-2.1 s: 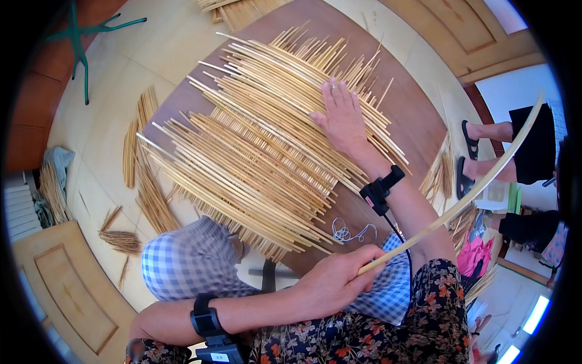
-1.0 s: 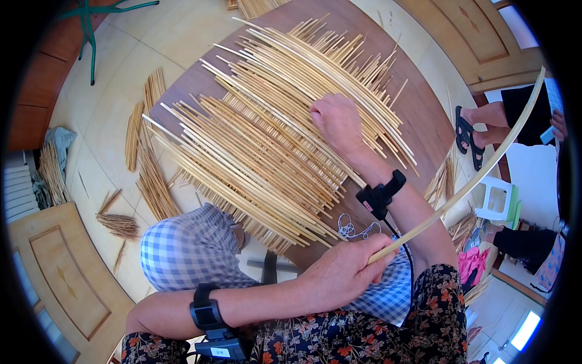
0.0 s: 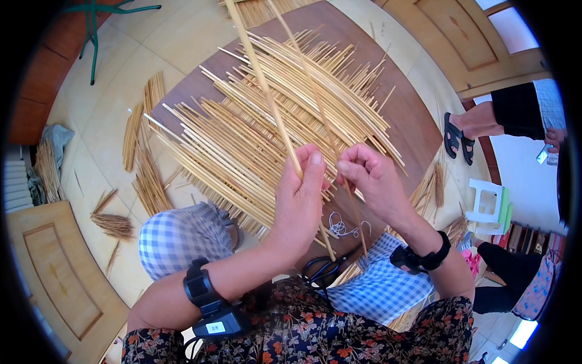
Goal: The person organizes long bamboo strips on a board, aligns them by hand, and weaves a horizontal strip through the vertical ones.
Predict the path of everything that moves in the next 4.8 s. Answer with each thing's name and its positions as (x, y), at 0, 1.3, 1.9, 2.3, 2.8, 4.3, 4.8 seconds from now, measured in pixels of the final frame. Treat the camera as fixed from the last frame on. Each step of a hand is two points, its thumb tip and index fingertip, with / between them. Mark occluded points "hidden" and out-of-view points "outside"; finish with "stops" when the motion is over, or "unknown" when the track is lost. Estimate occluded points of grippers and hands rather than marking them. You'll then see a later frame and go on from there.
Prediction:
bunch of long bamboo strips: (277, 118) (419, 181) (420, 187) (419, 188) (415, 194) (408, 201) (389, 174)
thin bamboo strip: (323, 114) (407, 164) (410, 167) (410, 167) (410, 169) (411, 167) (384, 154)
left hand: (316, 157)/(320, 156) (389, 218)/(379, 230) (389, 221)/(378, 233) (390, 220)/(379, 232) (390, 221)/(380, 230) (387, 223)/(374, 233) (373, 200)/(368, 211)
right hand: (342, 163)/(341, 166) (303, 165)/(304, 130) (298, 164)/(301, 131) (293, 168)/(295, 135) (290, 177)/(286, 146) (305, 160)/(310, 157) (310, 159)/(311, 163)

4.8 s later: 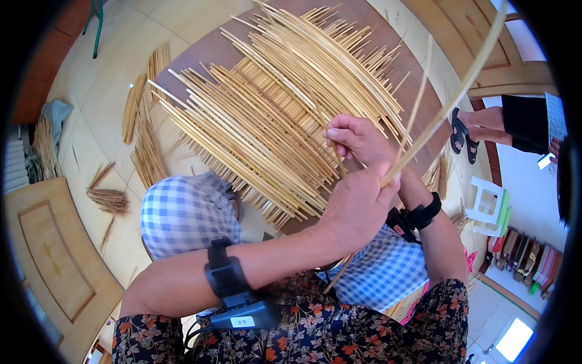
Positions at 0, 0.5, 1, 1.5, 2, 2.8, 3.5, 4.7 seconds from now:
bunch of long bamboo strips: (411, 153) (369, 104) (412, 167) (411, 172) (410, 169) (400, 148) (405, 151) (406, 154)
thin bamboo strip: (309, 91) (360, 76) hidden hidden hidden hidden hidden hidden
thin bamboo strip: hidden hidden hidden hidden (310, 89) (322, 68) (443, 118) (446, 122)
left hand: (394, 178)/(386, 190) (374, 128)/(370, 136) (401, 186)/(382, 196) (400, 191)/(386, 192) (399, 192)/(382, 191) (388, 169)/(376, 170) (394, 166)/(377, 170) (396, 174)/(379, 185)
right hand: (328, 133)/(328, 138) (368, 153)/(353, 152) (325, 147)/(320, 134) (338, 118)/(337, 115) (332, 116)/(334, 115) (340, 107)/(343, 107) (330, 141)/(329, 136) (318, 118)/(335, 86)

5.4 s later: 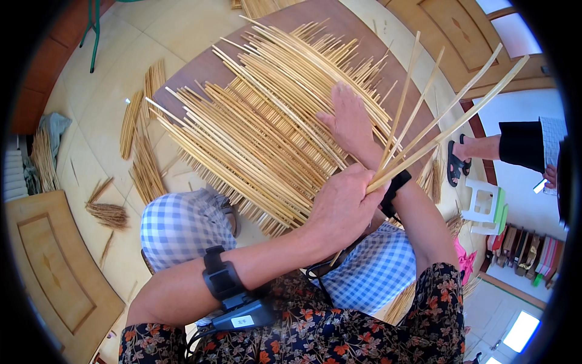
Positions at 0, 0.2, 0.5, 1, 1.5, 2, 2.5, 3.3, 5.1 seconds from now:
bunch of long bamboo strips: (395, 162) (392, 161) (390, 160) (392, 163) (395, 164) (397, 168) (398, 167) (363, 132) (405, 166)
pile of pale bamboo strips: (309, 82) (309, 77) (307, 78) (308, 82) (300, 86) (298, 99) stops
left hand: (384, 184)/(370, 191) (384, 181)/(369, 192) (380, 180)/(365, 191) (385, 182)/(371, 188) (386, 182)/(376, 184) (389, 185)/(373, 190) (392, 182)/(373, 189) (365, 150)/(356, 150) (400, 183)/(377, 192)
right hand: (320, 114)/(338, 87) (322, 100)/(340, 77) (320, 104)/(339, 80) (293, 129)/(308, 92) (295, 131)/(304, 97) (303, 153)/(291, 141) (298, 145)/(300, 142) (361, 148)/(355, 152) (294, 158)/(301, 157)

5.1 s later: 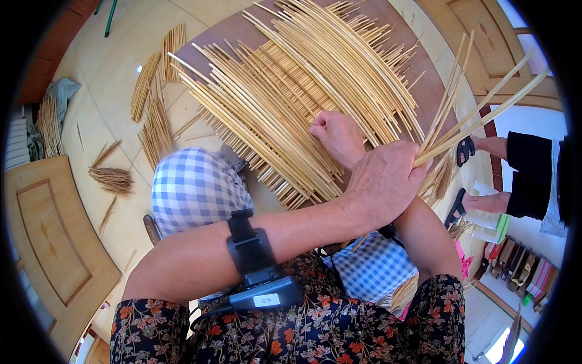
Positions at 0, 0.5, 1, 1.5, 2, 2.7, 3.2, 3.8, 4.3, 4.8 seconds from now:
bunch of long bamboo strips: (433, 146) (432, 144) (439, 151) (439, 153) (414, 115) (428, 122) (430, 128) (434, 140) stops
thin brownish bamboo strip: (289, 96) (290, 98) (301, 94) (299, 97) (363, 84) hidden hidden hidden hidden hidden
left hand: (427, 161)/(402, 168) (428, 160)/(405, 167) (433, 167)/(409, 172) (435, 168)/(410, 174) (420, 130)/(402, 130) (424, 133)/(405, 145) (429, 142)/(407, 148) (430, 154)/(409, 156) (429, 156)/(409, 161) (426, 159)/(408, 164)
right hand: (313, 128)/(320, 128) (315, 126)/(319, 128) (308, 124)/(302, 122) (311, 121)/(308, 128) (362, 93)/(354, 97) (344, 124)/(339, 105) (325, 134)/(323, 115) (320, 137)/(317, 130) (320, 137)/(317, 132) (305, 142)/(313, 145)

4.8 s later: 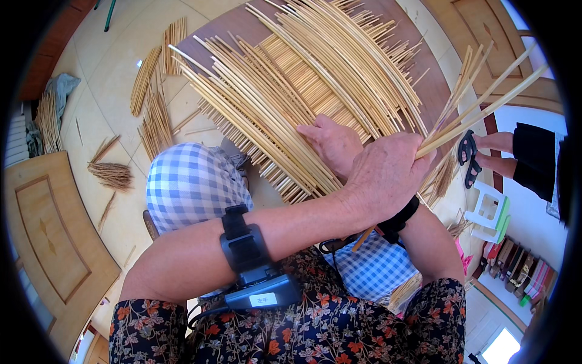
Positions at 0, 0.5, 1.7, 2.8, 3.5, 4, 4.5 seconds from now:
bunch of long bamboo strips: (436, 136) (436, 137) (389, 167) (414, 180) (454, 223) (444, 233) (437, 234)
left hand: (429, 154)/(409, 159) (431, 154)/(410, 161) (413, 152)/(397, 180) (418, 175)/(404, 190) (469, 211)/(464, 221) (455, 222)/(450, 232) (449, 226)/(443, 233)
right hand: (302, 135)/(310, 138) (303, 141)/(304, 129) (372, 164)/(374, 153) (322, 267)/(319, 267) (352, 276)/(351, 275) (351, 275)/(351, 276) (346, 276)/(349, 275)

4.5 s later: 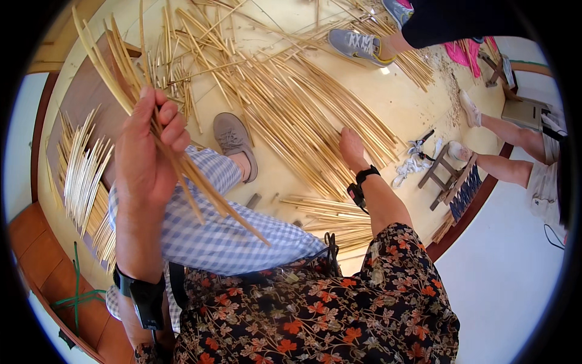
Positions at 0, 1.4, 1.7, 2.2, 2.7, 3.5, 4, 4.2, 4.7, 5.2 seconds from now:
bunch of long bamboo strips: (153, 123) (139, 161) (139, 164) (139, 169) (139, 173) (142, 184) (142, 179) (140, 180) (138, 168) (140, 166)
pale bamboo stick: hidden hidden (292, 131) (300, 134) (306, 139) (292, 145) (296, 143) (301, 136) stops
left hand: (146, 88)/(161, 97) (126, 126)/(141, 137) unknown
right hand: (344, 138)/(344, 134) (299, 147)/(301, 148) (299, 149)/(301, 149) (299, 161)/(299, 159) (297, 162)/(298, 158) (293, 171)/(292, 169) (297, 171)/(295, 169) (302, 165)/(301, 160) (313, 165)/(314, 151) (315, 161)/(319, 144)

